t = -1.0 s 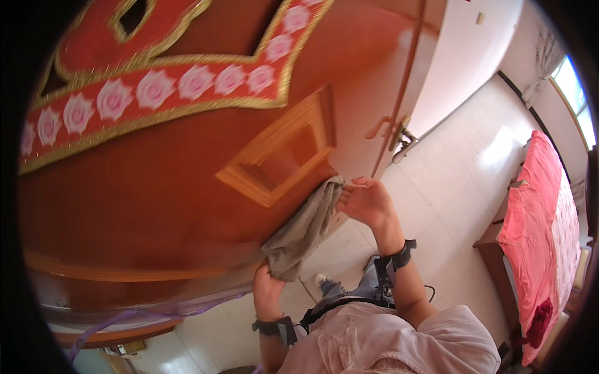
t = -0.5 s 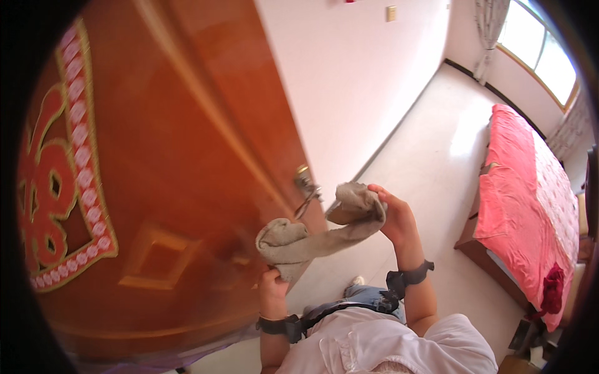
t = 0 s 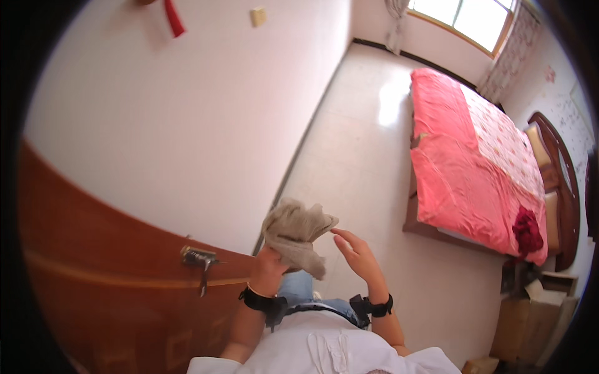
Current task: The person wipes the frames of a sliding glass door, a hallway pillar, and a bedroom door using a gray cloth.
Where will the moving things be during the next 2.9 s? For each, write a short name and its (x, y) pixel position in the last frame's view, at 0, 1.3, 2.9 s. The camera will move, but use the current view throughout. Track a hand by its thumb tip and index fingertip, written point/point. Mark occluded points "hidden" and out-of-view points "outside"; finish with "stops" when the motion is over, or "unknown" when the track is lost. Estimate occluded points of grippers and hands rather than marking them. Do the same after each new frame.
gray cloth: (296, 234) (379, 60) (387, 18)
left hand: (294, 255)/(291, 228) (366, 54)/(360, 50) (374, 10)/(374, 12)
right hand: (338, 240)/(337, 232) (392, 59)/(387, 60) (400, 24)/(402, 24)

